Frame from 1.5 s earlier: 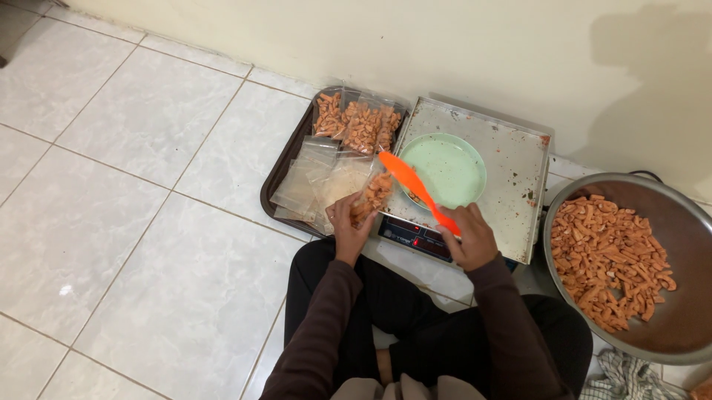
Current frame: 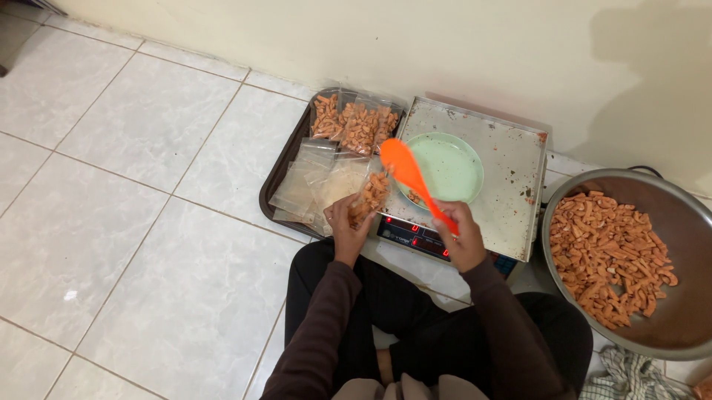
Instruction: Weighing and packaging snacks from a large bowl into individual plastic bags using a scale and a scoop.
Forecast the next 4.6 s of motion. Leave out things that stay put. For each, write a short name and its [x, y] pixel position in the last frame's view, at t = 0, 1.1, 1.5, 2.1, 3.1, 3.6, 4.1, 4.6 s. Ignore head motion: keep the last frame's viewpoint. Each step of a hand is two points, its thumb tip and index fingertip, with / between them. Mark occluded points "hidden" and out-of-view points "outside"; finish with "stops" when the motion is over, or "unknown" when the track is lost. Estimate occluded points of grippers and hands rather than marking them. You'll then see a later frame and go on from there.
orange plastic scoop: [413, 180] [438, 194] [456, 171] [426, 172] [442, 166] [438, 173] [430, 192] [424, 181]
right hand: [433, 220]/[436, 200] [476, 214]/[470, 210] [491, 204]/[483, 196] [444, 214]/[446, 196] [469, 205]/[463, 193] [453, 213]/[454, 197] [456, 220]/[455, 210] [442, 214]/[443, 201]

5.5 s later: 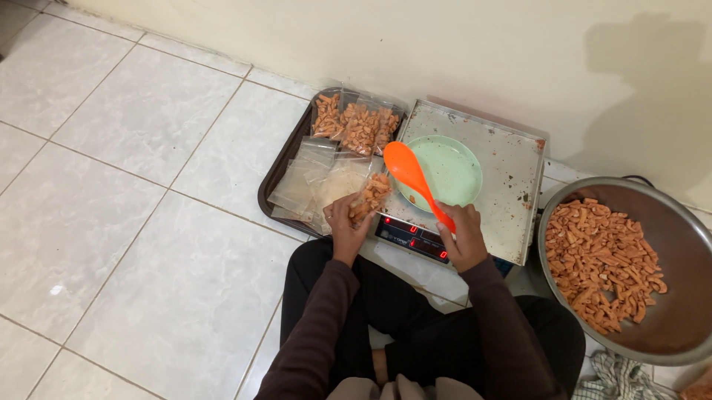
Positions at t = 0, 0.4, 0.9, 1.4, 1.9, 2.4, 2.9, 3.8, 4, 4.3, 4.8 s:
orange plastic scoop: [414, 180] [422, 174] [425, 188] [418, 179] [435, 198] [429, 179] [439, 171] [602, 246] [574, 231] [619, 250] [619, 254]
clear zip bag of snacks: [372, 196] [373, 194] [372, 195] [372, 197] [372, 197] [372, 194] [372, 195] [499, 282] [487, 285] [491, 278] [484, 274]
left hand: [378, 214]/[361, 195] [379, 214]/[362, 194] [378, 214]/[362, 194] [378, 214]/[362, 194] [378, 214]/[361, 193] [377, 214]/[361, 194] [378, 214]/[361, 195] [492, 314]/[486, 254] [475, 315]/[475, 282] [479, 305]/[473, 275] [484, 315]/[480, 254]
right hand: [437, 224]/[434, 201] [437, 215]/[436, 197] [449, 215]/[445, 210] [441, 225]/[440, 203] [469, 226]/[464, 215] [459, 209]/[451, 201] [461, 217]/[458, 200] [498, 289]/[512, 284] [476, 302]/[499, 290] [512, 283]/[549, 306] [515, 280]/[549, 307]

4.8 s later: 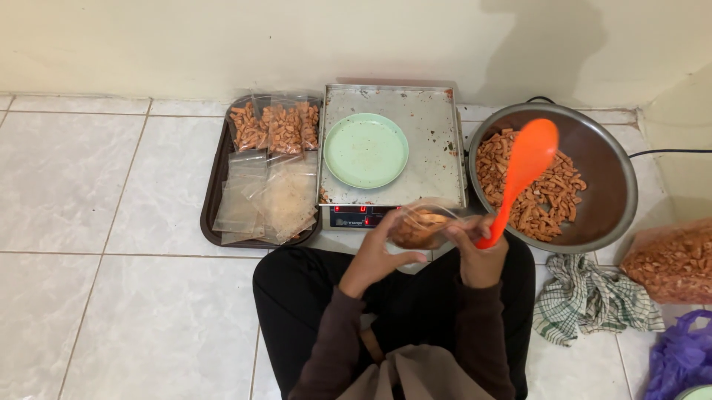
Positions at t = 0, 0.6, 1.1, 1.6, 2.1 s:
orange plastic scoop: [521, 173] [506, 173] [486, 174] [480, 176] [466, 182]
clear zip bag of snacks: [421, 228] [421, 241] [415, 241] [415, 249] [408, 278]
left hand: [429, 264]/[412, 211] [432, 260]/[417, 222] [419, 229]/[419, 222] [423, 238]/[421, 231] [374, 272]/[408, 254]
right hand: [449, 225]/[482, 237] [450, 224]/[479, 236] [435, 227]/[463, 236] [415, 226]/[450, 246] [429, 259]/[460, 255]

